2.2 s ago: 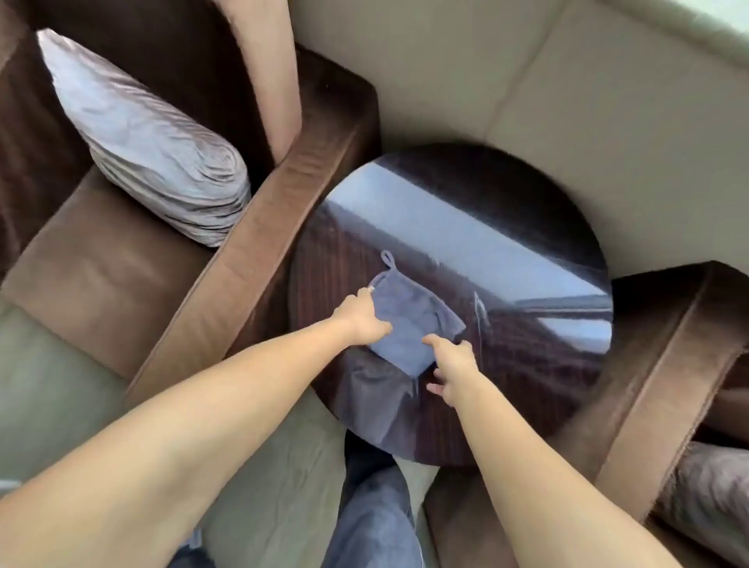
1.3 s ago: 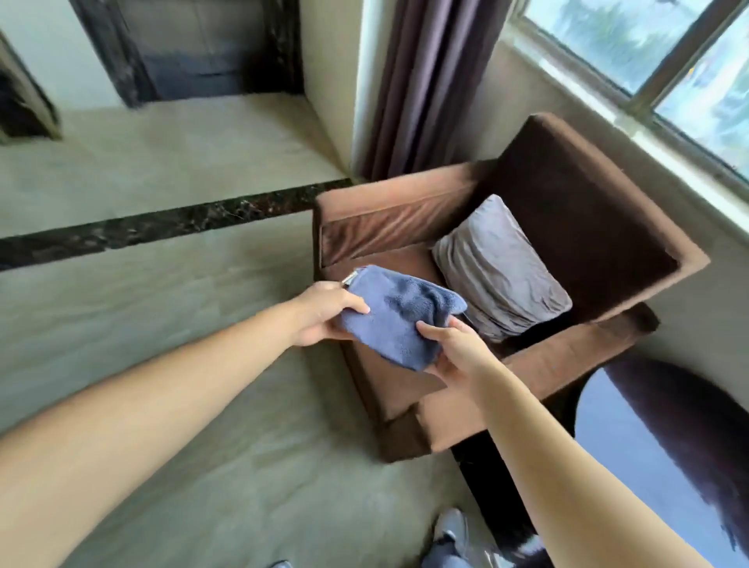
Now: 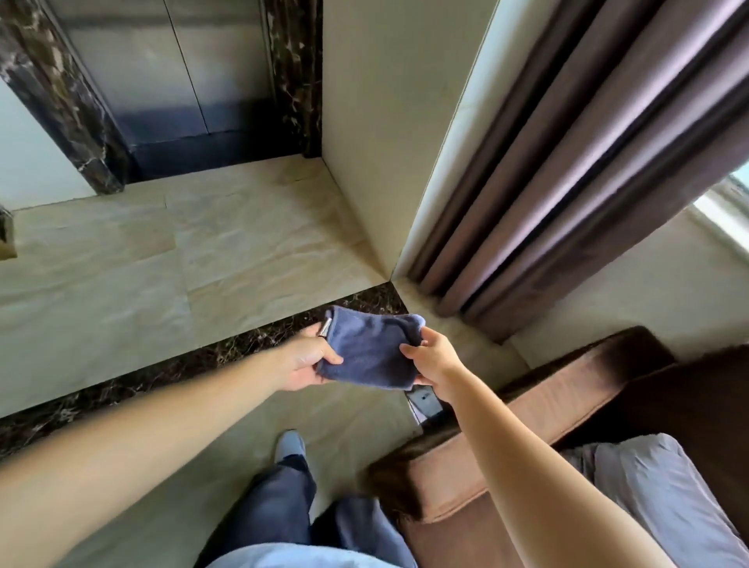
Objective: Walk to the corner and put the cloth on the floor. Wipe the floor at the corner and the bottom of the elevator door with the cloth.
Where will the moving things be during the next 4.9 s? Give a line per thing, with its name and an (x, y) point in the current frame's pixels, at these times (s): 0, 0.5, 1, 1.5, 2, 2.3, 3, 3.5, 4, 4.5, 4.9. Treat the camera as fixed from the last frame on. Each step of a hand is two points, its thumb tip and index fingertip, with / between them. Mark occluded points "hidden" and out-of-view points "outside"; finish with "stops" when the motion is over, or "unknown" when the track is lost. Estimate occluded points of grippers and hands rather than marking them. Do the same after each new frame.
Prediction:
blue-gray folded cloth: (370, 348) (361, 232) (361, 272) (358, 257) (357, 261) (351, 247) (341, 233) (343, 230) (321, 189) (318, 179) (324, 197)
left hand: (337, 365)/(348, 332) (341, 239)/(346, 222) (354, 282)/(354, 281) (328, 245)/(324, 234) (316, 241)/(313, 232) (315, 243)/(312, 232) (310, 229)/(308, 229) (300, 221)/(296, 212) (299, 222)/(296, 213) (300, 219)/(297, 214) (291, 177)/(281, 170)
right hand: (402, 348)/(402, 339) (384, 235)/(381, 234) (373, 270)/(378, 259) (346, 259)/(358, 251) (346, 262)/(357, 258) (341, 250)/(349, 242) (345, 244)/(339, 234) (333, 237)/(339, 228) (312, 195)/(316, 186) (306, 181)/(311, 175) (314, 202)/(320, 196)

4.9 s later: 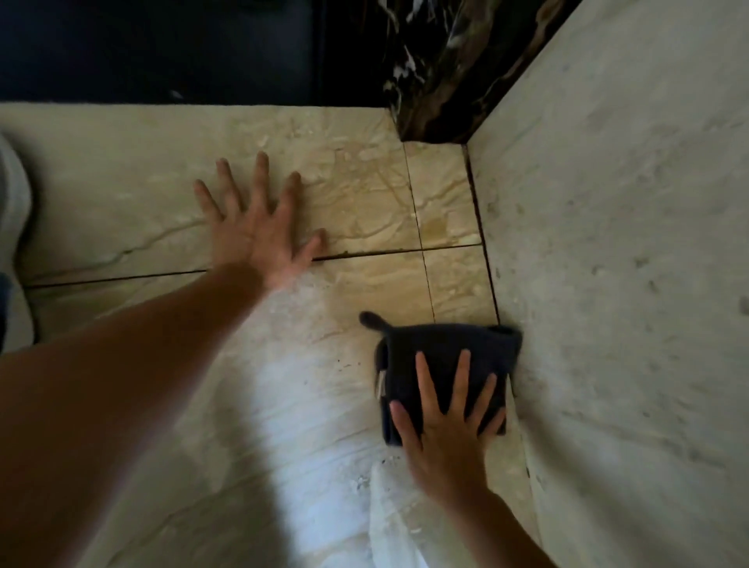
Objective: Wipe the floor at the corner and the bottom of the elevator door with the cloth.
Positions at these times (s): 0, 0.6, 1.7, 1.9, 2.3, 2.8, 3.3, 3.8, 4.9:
blue-gray folded cloth: (445, 381) (404, 251) (413, 181) (380, 251) (297, 84) outside (279, 55) (386, 181) (423, 331)
left hand: (322, 232)/(289, 174) (316, 236)/(290, 183) (312, 240)/(288, 187) (310, 239)/(289, 189) (245, 165)/(219, 117) (238, 162)/(217, 119) (238, 160)/(213, 115) (270, 182)/(231, 143) (351, 312)/(333, 258)
right hand: (395, 401)/(422, 354) (369, 275)/(379, 235) (367, 189)/(386, 153) (336, 271)/(349, 228) (258, 109)/(265, 66) outside (236, 77)/(248, 43) (351, 200)/(359, 157) (380, 353)/(400, 309)

